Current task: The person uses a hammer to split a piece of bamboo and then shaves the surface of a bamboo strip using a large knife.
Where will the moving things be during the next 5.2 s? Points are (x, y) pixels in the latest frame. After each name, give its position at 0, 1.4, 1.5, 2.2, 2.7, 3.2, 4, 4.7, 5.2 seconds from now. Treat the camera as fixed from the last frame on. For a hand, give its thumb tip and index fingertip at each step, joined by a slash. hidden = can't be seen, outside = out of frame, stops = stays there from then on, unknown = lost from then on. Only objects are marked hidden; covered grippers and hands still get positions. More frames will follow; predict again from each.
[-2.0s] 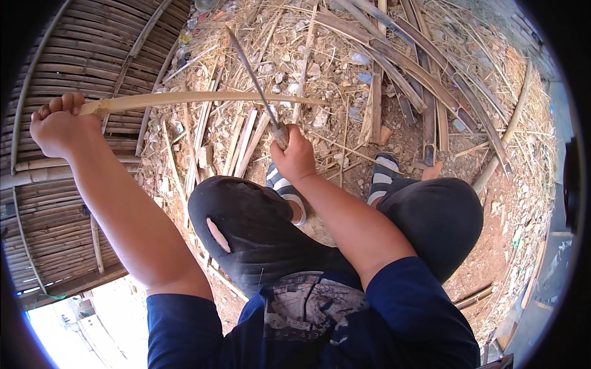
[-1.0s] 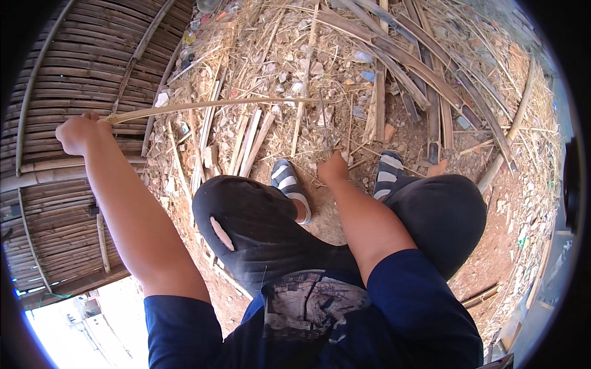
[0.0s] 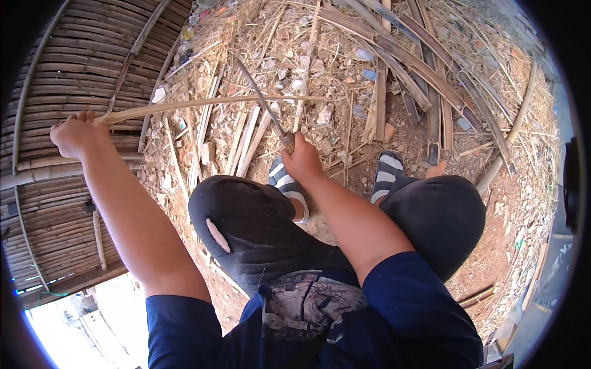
long pale bamboo strip: (203, 101) (187, 99) (190, 97) (182, 97) (171, 98) (172, 100) (170, 98) (165, 100) (172, 97)
large knife with wooden handle: (266, 105) (234, 93) (269, 101) (293, 92) (264, 66) (270, 107) (263, 64) (239, 62) (318, 129)
left hand: (62, 128)/(73, 116) (18, 159)/(32, 151) (19, 146)/(34, 142) (14, 145)/(31, 144) unknown
right hand: (289, 151)/(298, 141) (282, 139)/(287, 125) (295, 146)/(301, 135) (315, 136)/(320, 126) (304, 121)/(306, 112) (300, 151)/(306, 141) (301, 119)/(303, 108) (277, 127)/(285, 117) (318, 158)/(324, 157)

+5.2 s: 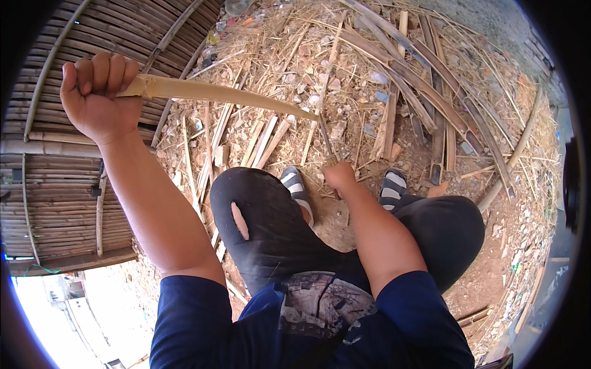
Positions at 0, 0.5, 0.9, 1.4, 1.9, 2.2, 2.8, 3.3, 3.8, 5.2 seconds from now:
long pale bamboo strip: (211, 92) (217, 101) (210, 107) (204, 115) (207, 113) (207, 113) (209, 111) (211, 114) (205, 111) (211, 112)
large knife with wooden handle: (328, 143) (292, 127) (251, 106) (278, 125) (293, 128) (248, 111) (297, 124) (312, 134) (230, 121) (254, 118)
left hand: (68, 66)/(85, 95) (64, 97)/(77, 122) (69, 106)/(79, 128) (73, 119)/(83, 140) (69, 115)/(82, 137) (66, 121)/(79, 142) (67, 117)/(79, 139) (67, 119)/(78, 139) (65, 116)/(77, 137) (74, 111)/(83, 128)
right hand: (326, 169)/(332, 169) (300, 164)/(307, 155) (280, 150)/(287, 142) (296, 158)/(303, 151) (309, 162)/(314, 154) (278, 153)/(285, 146) (305, 158)/(311, 154) (317, 164)/(323, 159) (274, 154)/(279, 143) (288, 156)/(295, 147)

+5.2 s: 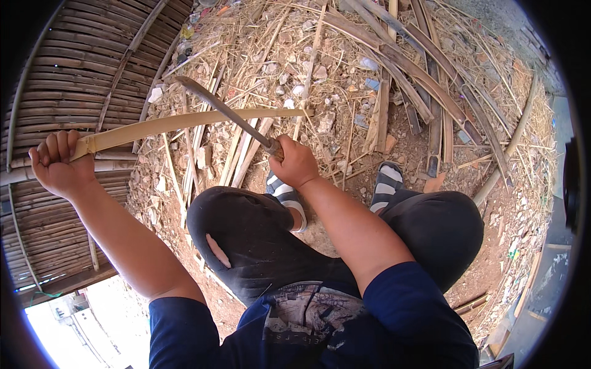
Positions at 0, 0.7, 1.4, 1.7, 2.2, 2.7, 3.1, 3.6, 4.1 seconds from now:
long pale bamboo strip: (185, 120) (188, 123) (185, 127) (189, 112) (205, 134) (201, 162) (192, 155) (192, 135) (189, 132)
large knife with wooden handle: (235, 118) (256, 127) (321, 142) (333, 123) (356, 133) (358, 136) (325, 112) (322, 145) (332, 149)
left hand: (37, 146)/(49, 164) (31, 162)/(54, 166) (32, 170)/(48, 190) (21, 203)/(35, 220) (29, 179)/(48, 199) (18, 235)/(37, 255) (13, 214)/(30, 234) (10, 170)/(22, 193) (13, 162)/(23, 184)
right hand: (277, 158)/(284, 147) (290, 163)/(296, 154) (326, 172)/(333, 167) (332, 161)/(339, 158) (343, 160)/(350, 161) (350, 156)/(356, 159) (330, 158)/(339, 151) (325, 177)/(332, 171) (330, 179)/(337, 175)

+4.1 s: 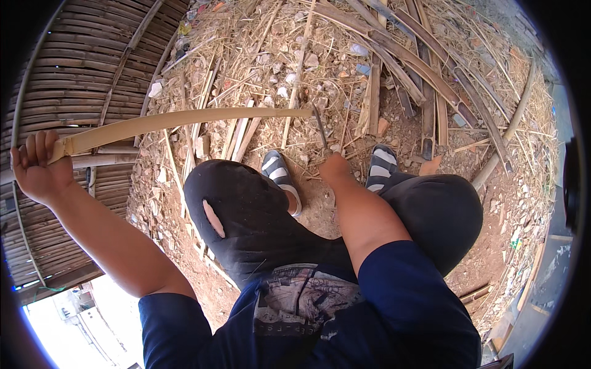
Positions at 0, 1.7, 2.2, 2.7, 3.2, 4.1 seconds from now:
long pale bamboo strip: (180, 117) (179, 107) (183, 107) (190, 109) (192, 107) (185, 111)
large knife with wooden handle: (322, 134) (300, 118) (307, 124) (317, 132) (243, 109) (231, 116)
left hand: (20, 147)/(28, 167) (16, 133)/(31, 136) (30, 127)/(36, 125) (36, 132)/(36, 132) (37, 133)/(38, 132) (36, 140)/(40, 140)
right hand: (321, 163)/(329, 159) (299, 153)/(309, 147) (308, 158)/(317, 154) (310, 164)/(321, 161) (267, 155)/(275, 142) (264, 154)/(270, 144)

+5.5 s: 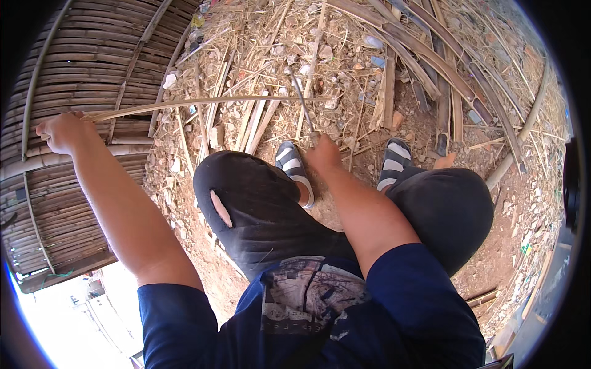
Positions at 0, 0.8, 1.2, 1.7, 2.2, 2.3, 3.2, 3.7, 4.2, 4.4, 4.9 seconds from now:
long pale bamboo strip: (203, 101) (189, 104) (187, 102) (187, 101) (165, 100) (160, 104) outside outside outside outside (120, 69)
large knife with wooden handle: (304, 106) (259, 101) (262, 97) (279, 106) (347, 82) (349, 66) hidden outside outside outside outside
left hand: (42, 130)/(54, 125) (38, 137)/(53, 123) (34, 142)/(56, 119) (33, 139)/(53, 120) (44, 228)/(51, 200) (58, 247)/(60, 223) (170, 137)/(173, 138) unknown
right hand: (310, 148)/(319, 142) (276, 144)/(283, 133) (275, 137)/(276, 137) (280, 144)/(285, 143) (312, 103)/(313, 104) (312, 89)/(312, 89) outside (311, 27)/(317, 17) (340, 48)/(344, 24) (382, 41)/(388, 8) (372, 42)/(377, 41)

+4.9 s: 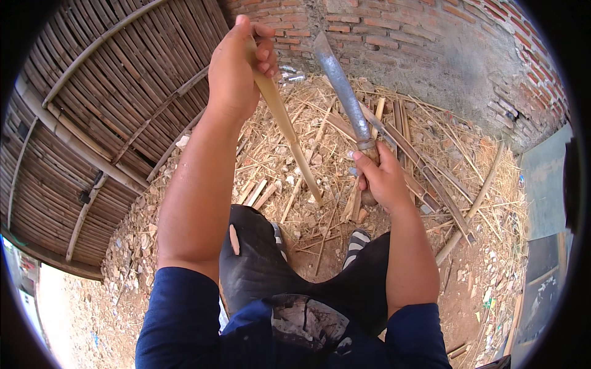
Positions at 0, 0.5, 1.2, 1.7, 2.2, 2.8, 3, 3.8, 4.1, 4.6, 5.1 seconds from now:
long pale bamboo strip: (286, 129) (275, 138) (261, 144) (257, 145) (258, 146) (255, 150) (256, 153) (205, 185) (206, 215) (197, 210) (205, 205)
large knife with wooden handle: (349, 103) (304, 165) (300, 146) (294, 148) (293, 164) (288, 170) (310, 196) (282, 186) (305, 178) (304, 179) (270, 195)
left hand: (239, 22)/(264, 33) (218, 35)/(231, 52) (193, 49)/(202, 64) (185, 55)/(195, 69) (186, 55)/(195, 70) (174, 64)/(184, 77) (169, 69)/(178, 81) (64, 186)/(72, 199) (51, 262)/(59, 273) (57, 268)/(63, 277) (61, 261)/(68, 272)
right hand: (356, 154)/(358, 154) (316, 205)/(328, 202) (309, 199)/(321, 192) (309, 203)/(319, 194) (312, 208)/(323, 202) (307, 211)/(316, 203) (319, 223)/(327, 215) (307, 217)/(315, 208) (328, 207)/(333, 199) (325, 210)/(327, 200) (307, 220)/(310, 209)

